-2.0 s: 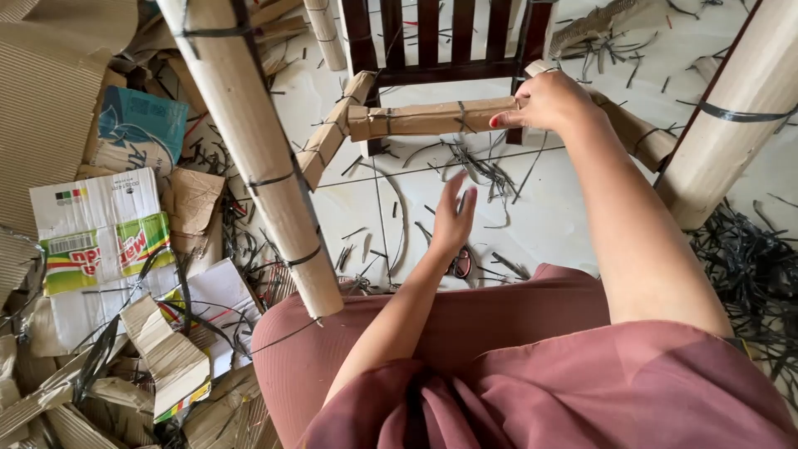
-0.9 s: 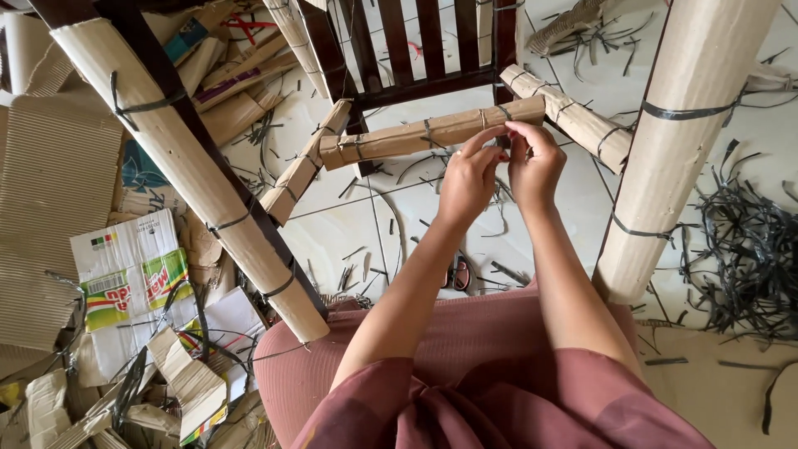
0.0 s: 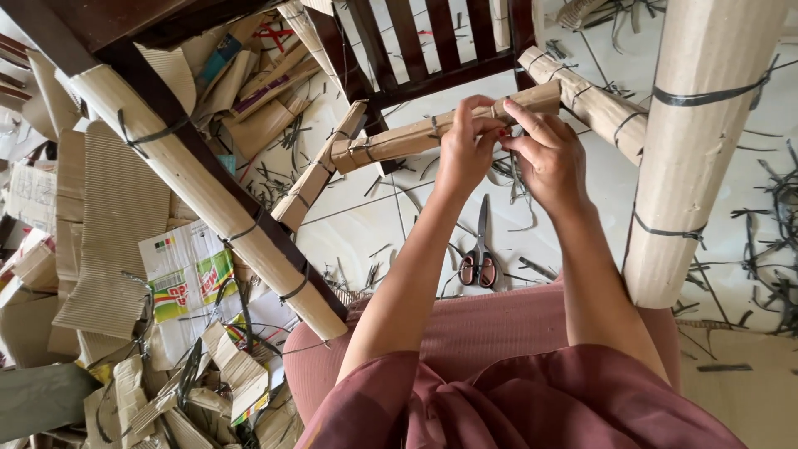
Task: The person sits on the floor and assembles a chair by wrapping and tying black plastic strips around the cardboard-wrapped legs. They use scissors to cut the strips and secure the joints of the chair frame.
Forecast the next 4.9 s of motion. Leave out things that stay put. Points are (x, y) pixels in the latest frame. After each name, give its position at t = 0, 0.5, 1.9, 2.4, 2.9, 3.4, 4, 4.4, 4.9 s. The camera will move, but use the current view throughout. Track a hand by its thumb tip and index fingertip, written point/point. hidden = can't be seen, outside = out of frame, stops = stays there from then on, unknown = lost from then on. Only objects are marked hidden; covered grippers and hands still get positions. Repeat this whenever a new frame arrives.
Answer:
left hand: (499, 130)/(491, 102) (501, 147)/(478, 89) (488, 142)/(491, 124) (490, 134)/(497, 143) (485, 154)/(482, 155) (501, 178)/(506, 179) (502, 99)/(502, 103) (497, 98)/(498, 104) (485, 114)/(497, 112)
right hand: (507, 131)/(508, 144) (519, 123)/(515, 126) (502, 135)/(501, 135) (510, 137)/(504, 139) (517, 108)/(499, 105) (496, 76)/(493, 75) (507, 121)/(498, 120) (501, 126)/(493, 124) (509, 117)/(504, 121)

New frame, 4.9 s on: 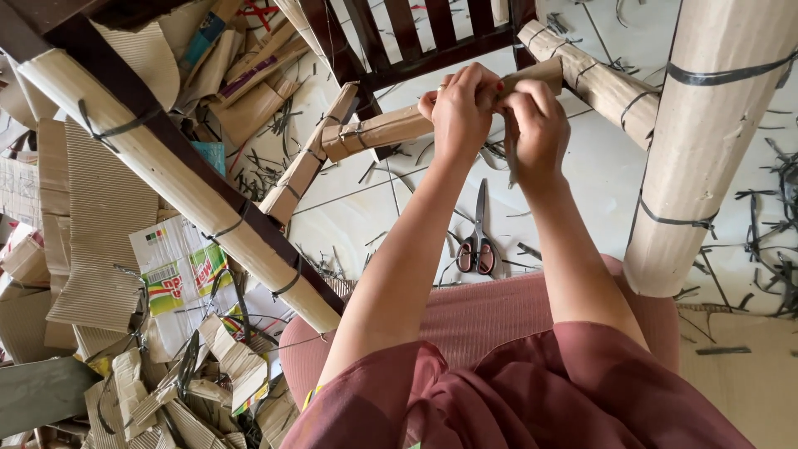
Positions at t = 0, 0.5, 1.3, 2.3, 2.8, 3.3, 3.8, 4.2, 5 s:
scissors with black and red handles: (479, 236) (479, 236) (479, 236) (479, 236) (479, 236) (479, 236) (481, 229) (474, 239) (465, 250)
black plastic strip: (506, 115) (501, 109) (497, 97) (503, 90) (498, 98) stops
left hand: (483, 97)/(496, 94) (488, 100)/(498, 95) (485, 95)/(494, 91) (499, 104)/(498, 91) (480, 84)/(478, 91) (461, 188)/(454, 154) (461, 303)/(464, 299) (456, 298)/(456, 285) (469, 301)/(471, 301)
right hand: (508, 100)/(503, 104) (506, 85)/(500, 93) (514, 85)/(504, 80) (512, 103)/(502, 98) (530, 123)/(516, 116) (493, 200)/(496, 191) (482, 249)/(495, 245) (488, 245)/(485, 247) (467, 245)/(473, 262)

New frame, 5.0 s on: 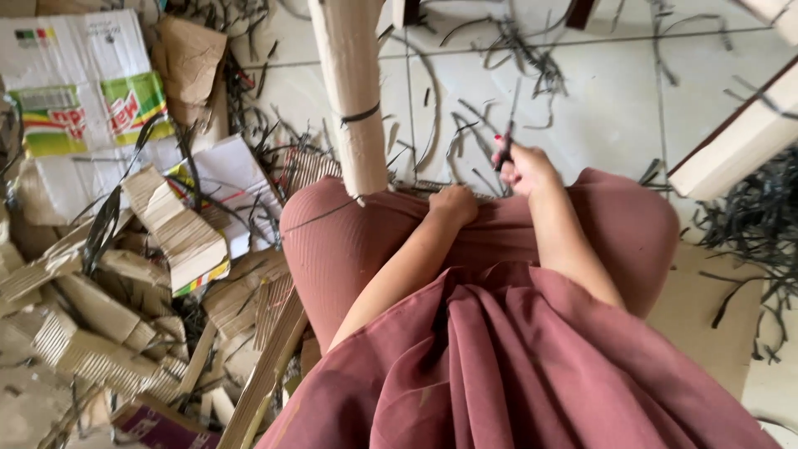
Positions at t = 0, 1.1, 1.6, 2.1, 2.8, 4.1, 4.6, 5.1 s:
scissors with black and red handles: (507, 137) (568, 48) (566, 53) (589, 36) (562, 84) (582, 38) (589, 25) (574, 76)
right hand: (497, 137)/(498, 156) (528, 50)/(547, 75) (529, 56)/(549, 80) (562, 35)/(570, 68) (522, 88)/(533, 111) (539, 57)/(583, 67) (547, 34)/(594, 50) (542, 72)/(548, 88)

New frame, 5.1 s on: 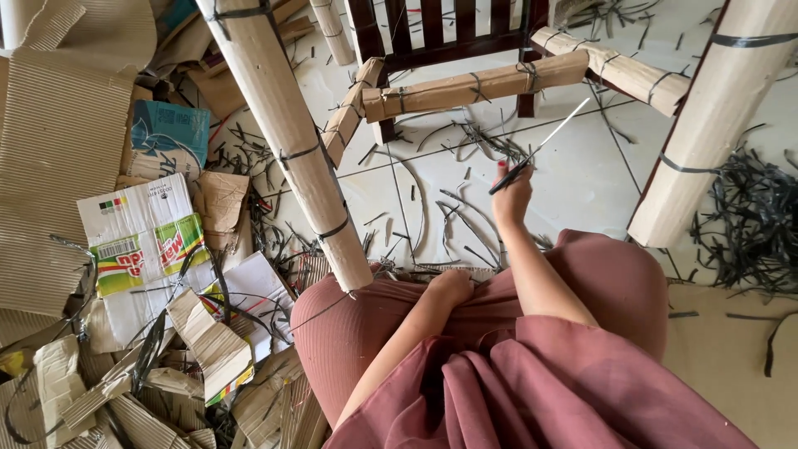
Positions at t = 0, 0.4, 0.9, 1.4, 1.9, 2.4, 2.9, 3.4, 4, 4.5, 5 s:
scissors with black and red handles: (529, 157) (503, 163) (509, 154) (520, 128) (522, 127) (489, 200) (427, 257) (431, 245) stops
dark wooden chair wrapped in cardboard: (474, 85) (474, 85) (474, 85) (474, 85) (474, 85) (474, 85) (474, 85) (474, 85) (465, 75) (467, 79) (471, 110)
left hand: (472, 279)/(469, 279) (465, 291)/(461, 286) (474, 279)/(468, 284) (470, 278)/(468, 282) (468, 279)/(465, 281) (472, 283)/(469, 286) (480, 297)/(474, 293) (477, 285)/(479, 282) (338, 170)/(275, 163) (335, 204)/(299, 199) (355, 242)/(321, 246)
right hand: (500, 159)/(511, 170) (472, 174)/(494, 179) (483, 159)/(506, 165) (491, 146)/(524, 153) (492, 137)/(520, 142) (468, 210)/(478, 226) (437, 264)/(436, 259) (443, 258)/(451, 250) (645, 110)/(739, 107) (652, 150)/(718, 150) (622, 202)/(676, 219)

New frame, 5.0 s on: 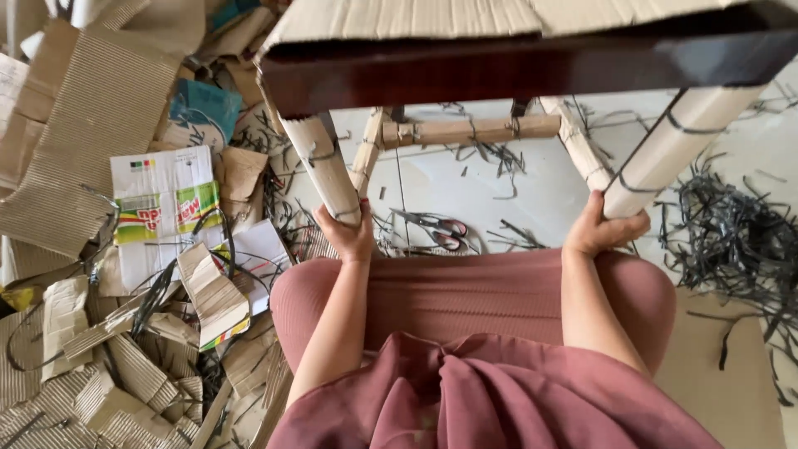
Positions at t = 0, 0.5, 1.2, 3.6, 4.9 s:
dark wooden chair wrapped in cardboard: (474, 112) (462, 86) (451, 70) (551, 164) (550, 152)
left hand: (363, 202)/(333, 201) (351, 144)/(320, 143) (357, 137)/(331, 135) (388, 216)/(392, 215) (438, 203)/(443, 196)
right hand: (595, 189)/(640, 205) (589, 140)/(617, 151) (565, 124)/(591, 128) (564, 129)/(569, 141) (470, 181)/(474, 184)

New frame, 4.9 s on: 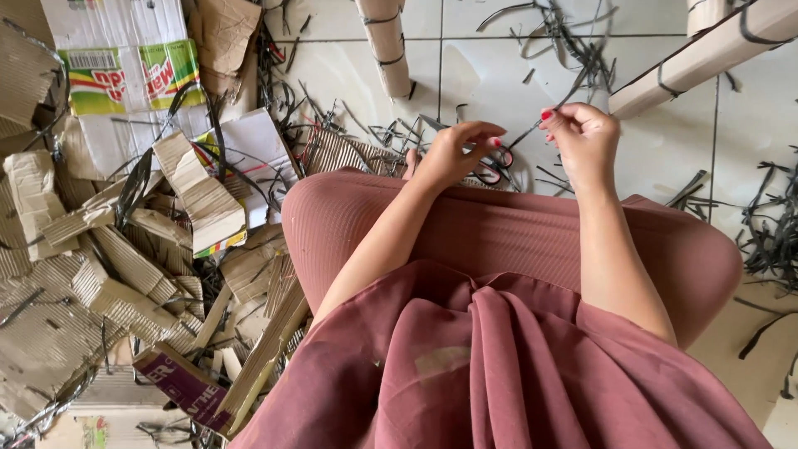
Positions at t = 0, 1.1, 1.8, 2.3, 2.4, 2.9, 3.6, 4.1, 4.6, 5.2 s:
scissors with black and red handles: (489, 162) (489, 162) (489, 162) (489, 162) (489, 162) (489, 162) (489, 162) (465, 145) (487, 151) (519, 169)
black plastic strip: (530, 128) (442, 117) (421, 84) (482, 120) (478, 119) (543, 85) (449, 91) (434, 104) stops
left hand: (494, 141)/(502, 131) (479, 114)/(485, 111) (436, 82)/(441, 83) (492, 135)/(502, 145) (480, 114)/(488, 133) (422, 76)/(433, 89) (487, 119)/(479, 102) (476, 192)/(483, 167) (481, 168)/(485, 155) (433, 174)/(423, 159)
right hand: (544, 110)/(548, 114) (490, 144)/(497, 126) (517, 134)/(525, 113) (562, 99)/(558, 112) (541, 110)/(545, 130) (547, 110)/(537, 130) (502, 136)/(490, 127) (490, 172)/(496, 156) (515, 170)/(519, 153) (539, 173)/(554, 162)

